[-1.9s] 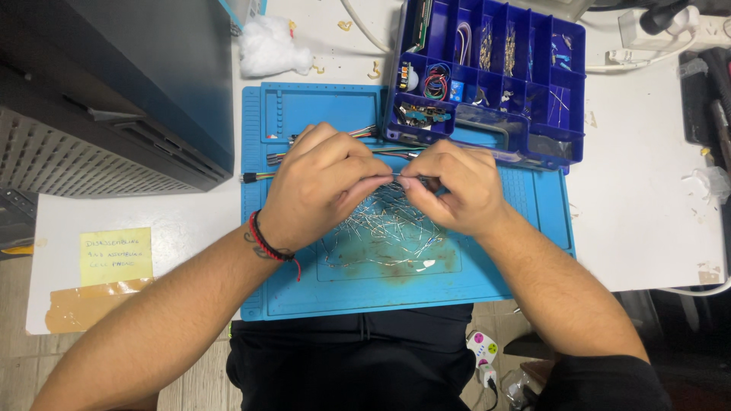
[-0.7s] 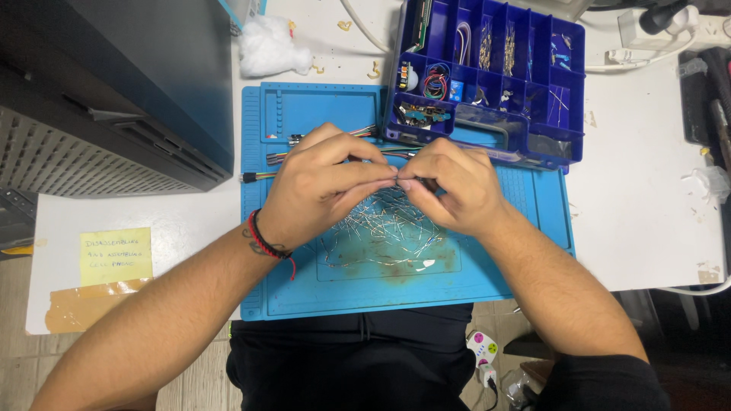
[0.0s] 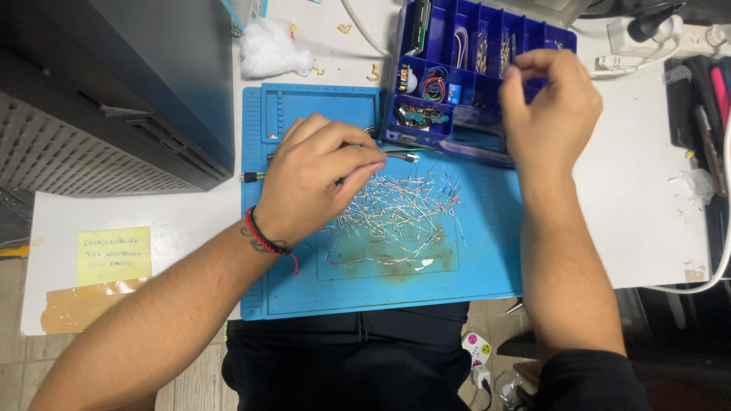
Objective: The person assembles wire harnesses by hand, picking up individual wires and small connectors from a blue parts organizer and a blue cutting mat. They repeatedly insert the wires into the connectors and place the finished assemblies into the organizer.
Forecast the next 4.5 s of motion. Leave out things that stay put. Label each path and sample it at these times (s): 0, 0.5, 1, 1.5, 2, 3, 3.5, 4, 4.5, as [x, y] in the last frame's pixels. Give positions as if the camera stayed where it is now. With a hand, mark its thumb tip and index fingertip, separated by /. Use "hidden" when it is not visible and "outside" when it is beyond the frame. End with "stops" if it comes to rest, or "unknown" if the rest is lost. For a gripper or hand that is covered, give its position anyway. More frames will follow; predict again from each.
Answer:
left hand: [379, 161]/[381, 162] [374, 204]/[372, 179] [380, 179]/[375, 177] [386, 175]/[389, 169] [394, 175]/[400, 170] [390, 172]/[392, 172] [394, 180]/[393, 177] [392, 177]/[396, 173] [390, 173]/[397, 172]
right hand: [516, 71]/[521, 66] [476, 89]/[475, 83] [405, 168]/[403, 156] [395, 175]/[396, 172] [414, 176]/[411, 177] [414, 170]/[411, 166] [405, 175]/[403, 176] stops

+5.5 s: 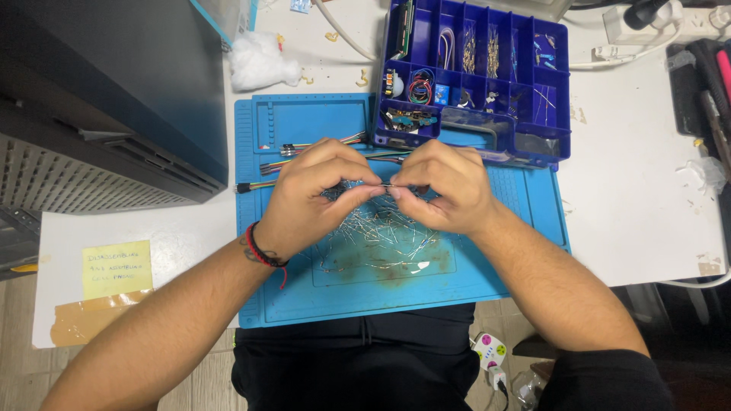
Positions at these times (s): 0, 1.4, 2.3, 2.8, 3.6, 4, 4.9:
small resistor with wire leads: [386, 185] [384, 179] [383, 180] [383, 183] [383, 173] [381, 172] [381, 156]
left hand: [379, 184]/[380, 182] [375, 179]/[382, 171] [377, 180]/[383, 180] [377, 181]/[376, 182] [372, 177]/[386, 175] [369, 173]/[379, 173] [360, 163]/[365, 162]
right hand: [388, 185]/[392, 184] [391, 176]/[390, 176] [387, 177]/[388, 177] [385, 183]/[388, 182] [388, 172]/[389, 172] [389, 167]/[388, 167] [394, 164]/[401, 143]

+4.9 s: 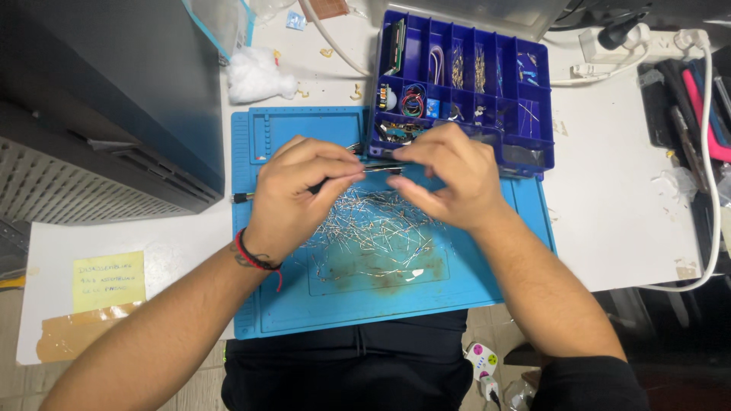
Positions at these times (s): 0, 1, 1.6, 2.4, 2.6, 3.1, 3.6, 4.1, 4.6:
small resistor with wire leads: [378, 167] [439, 115] [479, 71] hidden hidden hidden hidden hidden hidden
left hand: [358, 173]/[363, 172] [356, 169]/[358, 157] [352, 182]/[351, 176] [349, 190]/[345, 190] [361, 186]/[366, 184] [374, 195]/[375, 184] [362, 189]/[374, 187] [356, 179]/[364, 172] [365, 190]/[374, 186]
right hand: [390, 174]/[396, 154] [441, 112]/[447, 107] [481, 78]/[487, 74] [398, 168]/[398, 162] [376, 193]/[379, 175] [383, 184]/[384, 185] [385, 182]/[382, 183] [407, 165]/[405, 167] [379, 184]/[378, 184]

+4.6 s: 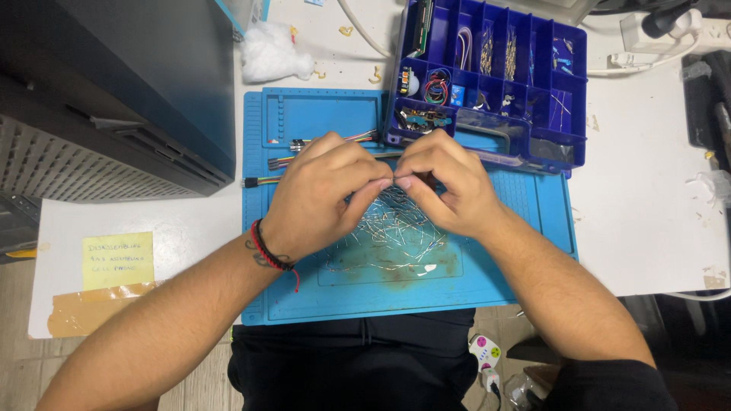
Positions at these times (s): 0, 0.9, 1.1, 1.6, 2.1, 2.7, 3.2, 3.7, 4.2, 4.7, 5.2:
left hand: [383, 182]/[392, 177] [383, 182]/[391, 179] [383, 177]/[391, 172] [383, 176]/[389, 172] [387, 171]/[390, 158] [386, 183]/[386, 173] [382, 208]/[382, 183] [369, 200]/[362, 195] [375, 194]/[362, 198] [385, 193]/[386, 189] [381, 185]/[390, 179]
right hand: [398, 176]/[396, 175] [403, 172]/[402, 175] [424, 158]/[422, 154] [384, 195]/[395, 139] [414, 155]/[443, 103] [532, 67]/[570, 1] [555, 67]/[593, 18] [419, 185]/[418, 182] [418, 200]/[412, 190] [400, 191]/[399, 190] [398, 180]/[395, 179]

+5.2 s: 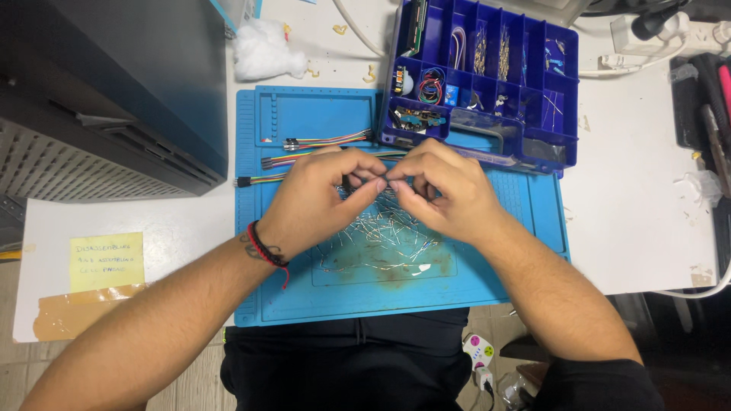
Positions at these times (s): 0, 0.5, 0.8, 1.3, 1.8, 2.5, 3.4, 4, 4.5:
small resistor with wire leads: [385, 178] [386, 179] [385, 181] [386, 185] [393, 180] [391, 186] [395, 188] [396, 190] [395, 181]

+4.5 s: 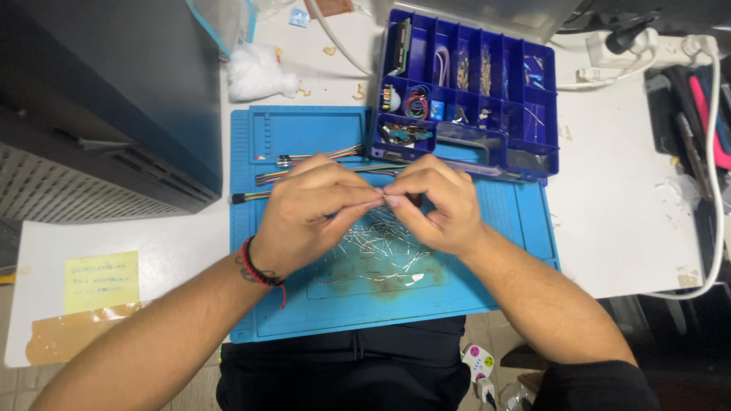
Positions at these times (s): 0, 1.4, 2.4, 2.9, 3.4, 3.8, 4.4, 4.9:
small resistor with wire leads: hidden hidden [358, 204] [366, 195] [370, 192] [374, 195] [375, 199] [413, 176]
left hand: [376, 199]/[384, 199] [335, 189]/[339, 185] [345, 199]/[337, 201] [356, 200]/[355, 194] [363, 196]/[364, 191] [367, 197]/[362, 193] [367, 197]/[361, 203] [365, 193]/[364, 190]
right hand: [388, 193]/[386, 193] [417, 155]/[418, 145] [370, 205]/[372, 201] [377, 196]/[376, 192] [374, 192]/[371, 183] [380, 194]/[380, 192] [377, 196]/[378, 195] [415, 173]/[423, 177]

